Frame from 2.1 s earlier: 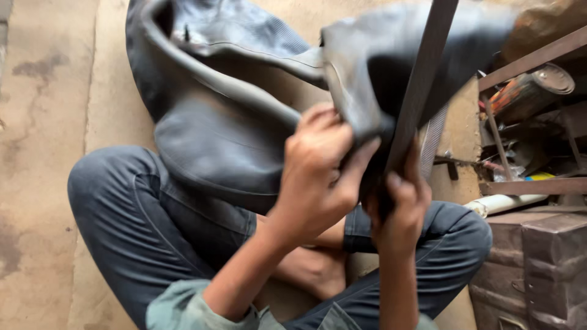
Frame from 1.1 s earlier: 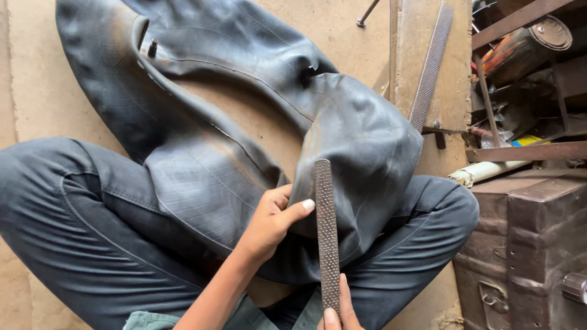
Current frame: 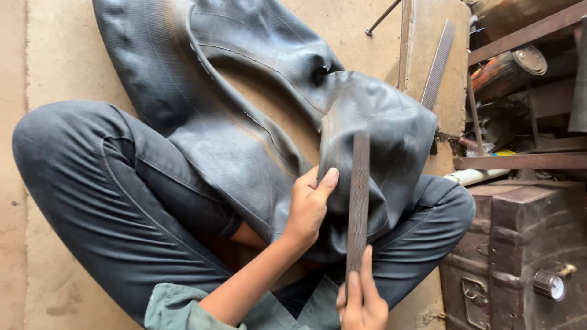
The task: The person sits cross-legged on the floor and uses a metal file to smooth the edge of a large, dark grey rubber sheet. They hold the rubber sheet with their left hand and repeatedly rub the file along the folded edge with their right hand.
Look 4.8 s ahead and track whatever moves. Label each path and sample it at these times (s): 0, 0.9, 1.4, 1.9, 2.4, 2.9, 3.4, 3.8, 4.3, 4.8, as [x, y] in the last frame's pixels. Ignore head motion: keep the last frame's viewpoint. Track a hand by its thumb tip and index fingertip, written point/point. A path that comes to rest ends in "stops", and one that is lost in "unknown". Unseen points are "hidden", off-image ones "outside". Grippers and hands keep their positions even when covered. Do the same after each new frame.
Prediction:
dark grey rubber sheet (inner tube): [257, 138] [237, 90] [228, 118] [226, 123] [231, 121] [226, 121] [224, 121] [226, 127] stops
dark metal rasp file: [358, 211] [357, 67] [342, 159] [300, 196] [315, 212] [321, 202] [336, 167] [332, 156] [356, 184] [331, 191]
left hand: [335, 173]/[345, 177] [353, 176]/[334, 175] [326, 171]/[332, 172] [296, 169]/[306, 172] [297, 169]/[310, 167] [301, 170]/[315, 167] [309, 176]/[323, 171] [309, 175]/[324, 171] [318, 211]/[313, 144] [320, 197]/[314, 178]
right hand: [351, 281]/[363, 250] [334, 165]/[338, 127] [340, 233]/[351, 195] [309, 264]/[309, 234] [322, 272]/[324, 241] [326, 266]/[333, 236] [333, 234]/[342, 205] [331, 213]/[338, 187] [350, 241]/[359, 214] [333, 254]/[339, 225]

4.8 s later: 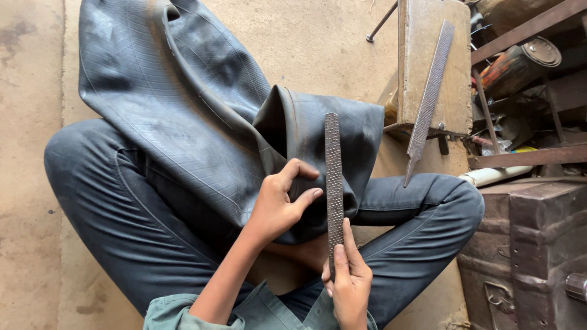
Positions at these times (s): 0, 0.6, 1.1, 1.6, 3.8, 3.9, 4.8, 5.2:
dark grey rubber sheet (inner tube): [225, 128] [226, 127] [225, 126] [224, 122] [241, 134] [232, 120] [233, 119] [235, 123]
dark metal rasp file: [335, 188] [325, 207] [329, 191] [335, 146] hidden hidden [321, 203] [342, 140]
left hand: [320, 191]/[314, 173] [312, 192]/[306, 140] [308, 191]/[294, 129] [310, 191]/[307, 132] [305, 194]/[313, 148] [303, 192]/[312, 146] [306, 186]/[309, 143] [308, 186]/[309, 141]
right hand: [338, 249]/[344, 221] [329, 265]/[337, 237] [327, 250]/[340, 219] [329, 209]/[344, 180] unknown

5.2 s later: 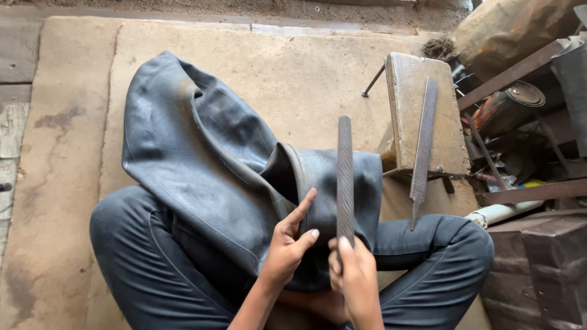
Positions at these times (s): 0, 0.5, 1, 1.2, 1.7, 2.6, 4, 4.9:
dark metal rasp file: [345, 188] [330, 177] [333, 214] [346, 186] [330, 183] [348, 237] [336, 218] [341, 191]
left hand: [316, 234]/[314, 192] [320, 234]/[313, 188] [321, 236]/[324, 195] [321, 238]/[323, 195] [318, 234]/[311, 188] [317, 232]/[306, 183] [316, 238]/[317, 192] [317, 243]/[320, 195]
right hand: [342, 247]/[331, 253] [342, 236]/[333, 246] [339, 273]/[346, 242] [348, 247]/[353, 220] [335, 242]/[342, 215] [350, 303]/[357, 270] [334, 283]/[344, 251] [341, 259]/[351, 226]

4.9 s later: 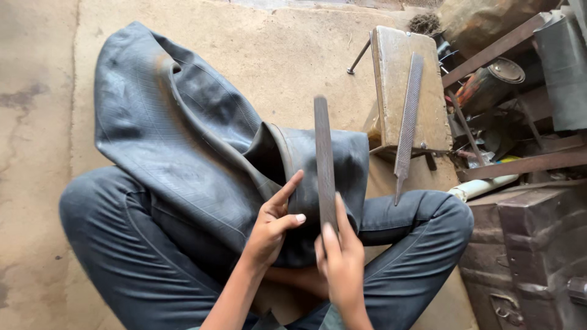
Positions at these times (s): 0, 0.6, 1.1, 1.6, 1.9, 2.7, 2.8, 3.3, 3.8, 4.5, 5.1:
dark metal rasp file: [326, 170] [320, 168] [315, 168] [327, 218] [344, 195] [331, 233] [325, 228] [329, 208] [317, 169] [323, 167] [313, 169]
left hand: [302, 221]/[305, 174] [295, 216]/[303, 174] [302, 211]/[305, 196] [307, 217]/[316, 204] [312, 222]/[318, 199] [315, 222]/[318, 202] [315, 222]/[319, 205] [313, 219]/[316, 197] [313, 221]/[317, 203] stops
right hand: [328, 236]/[337, 204] [323, 235]/[333, 201] [321, 231]/[330, 196] [333, 281]/[340, 245] [347, 263]/[354, 228] [337, 289]/[344, 258] [329, 285]/[337, 254] [335, 265]/[338, 234] [327, 229]/[333, 202] [331, 223]/[336, 198] [324, 225]/[330, 198]

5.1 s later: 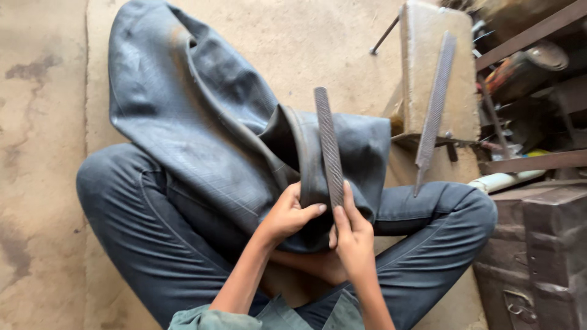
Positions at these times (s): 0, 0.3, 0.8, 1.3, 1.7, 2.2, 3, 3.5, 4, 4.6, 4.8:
dark metal rasp file: [330, 156] [341, 208] [332, 151] [331, 179] [336, 214] [340, 148] [350, 176] [331, 163] [340, 223] [347, 215] [338, 213]
left hand: [327, 209]/[334, 193] [326, 206]/[329, 186] [325, 207]/[332, 190] [325, 209]/[332, 193] [325, 205]/[328, 185] [325, 210]/[332, 191] [325, 210]/[330, 189] [322, 211]/[331, 190] [322, 204]/[327, 183] stops
right hand: [338, 214]/[345, 187] [348, 260]/[352, 230] [341, 213]/[346, 186] [340, 238]/[347, 211] [346, 267]/[351, 238] [346, 215]/[352, 188] [355, 236]/[356, 209] [341, 224]/[344, 197] [350, 280]/[356, 253] [357, 271]/[359, 241] [347, 277]/[354, 248]

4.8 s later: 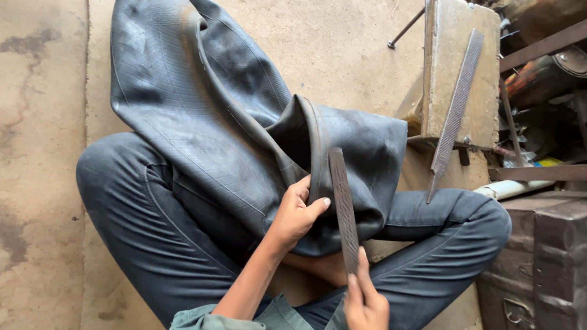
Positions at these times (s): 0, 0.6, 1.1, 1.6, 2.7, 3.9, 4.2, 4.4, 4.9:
dark grey rubber sheet (inner tube): [248, 128] [253, 132] [257, 138] [255, 135] [260, 132] [256, 134] [255, 139] [259, 139] [255, 133]
dark metal rasp file: [345, 215] [349, 216] [347, 148] [346, 201] [362, 189] [334, 143] [366, 211] [351, 230] [350, 176]
left hand: [330, 204]/[338, 187] [335, 206]/[341, 190] [337, 209]/[344, 196] [335, 209]/[340, 196] [338, 211]/[343, 195] [337, 214]/[345, 198] [338, 208]/[342, 190] [338, 209]/[342, 193] [339, 209]/[343, 195]
right hand: [351, 282]/[360, 252] [358, 275]/[362, 245] [352, 209]/[356, 181] [350, 259]/[358, 230] [365, 252]/[369, 223] [356, 207]/[361, 176] [369, 268]/[373, 239] [360, 292]/[365, 264] [355, 235]/[360, 206]

